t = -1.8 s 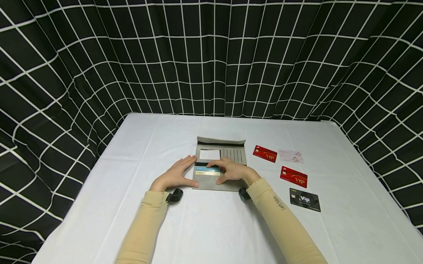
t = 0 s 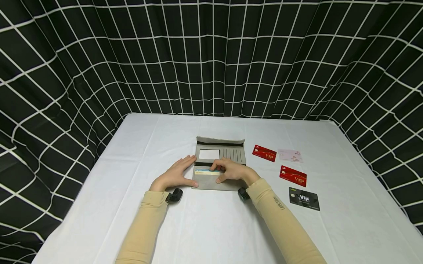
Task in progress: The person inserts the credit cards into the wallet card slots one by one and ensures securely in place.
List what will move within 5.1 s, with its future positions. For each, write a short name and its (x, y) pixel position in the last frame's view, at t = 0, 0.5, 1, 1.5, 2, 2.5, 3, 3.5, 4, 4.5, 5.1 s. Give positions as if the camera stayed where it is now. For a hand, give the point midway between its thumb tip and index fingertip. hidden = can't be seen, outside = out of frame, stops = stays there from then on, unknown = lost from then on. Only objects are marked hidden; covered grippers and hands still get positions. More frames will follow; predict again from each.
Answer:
right hand: (217, 177) (217, 177) (218, 177) (219, 177) (225, 173) (240, 162) (257, 150) (267, 150) (273, 149) (274, 152) (275, 155)

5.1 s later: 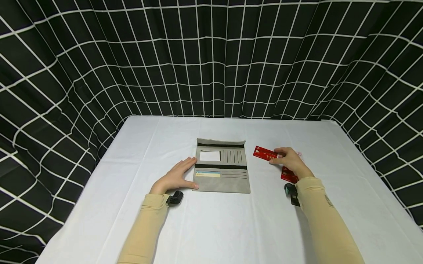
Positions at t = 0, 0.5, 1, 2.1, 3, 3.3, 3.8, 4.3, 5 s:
red VIP card: (265, 154) (265, 154) (265, 154) (265, 153) (263, 149) (259, 147) (245, 145) (234, 148) (217, 154)
right hand: (276, 156) (276, 156) (276, 157) (278, 153) (277, 149) (274, 148) (260, 145) (249, 146) (230, 152)

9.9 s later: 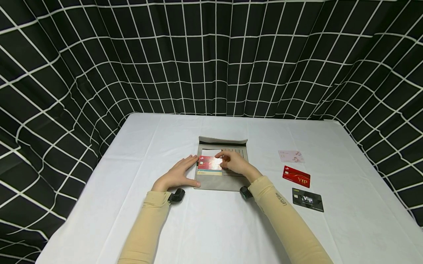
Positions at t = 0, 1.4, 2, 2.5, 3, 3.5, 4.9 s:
right hand: (221, 162) (218, 168) (217, 169) (217, 169) (216, 173) (218, 172) (221, 174)

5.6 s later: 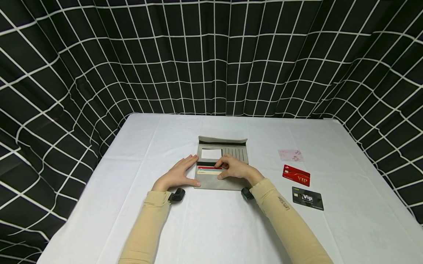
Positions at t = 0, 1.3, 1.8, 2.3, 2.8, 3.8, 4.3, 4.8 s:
right hand: (220, 173) (258, 171) (290, 174) (306, 186) (316, 193) (315, 200) stops

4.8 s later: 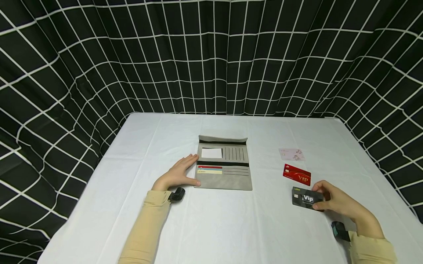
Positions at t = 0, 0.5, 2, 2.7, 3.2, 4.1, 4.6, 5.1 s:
black VIP card: (307, 198) (299, 197) (261, 170) (244, 166) (236, 165) stops
right hand: (316, 199) (312, 196) (275, 169) (256, 163) (248, 162) (246, 163) stops

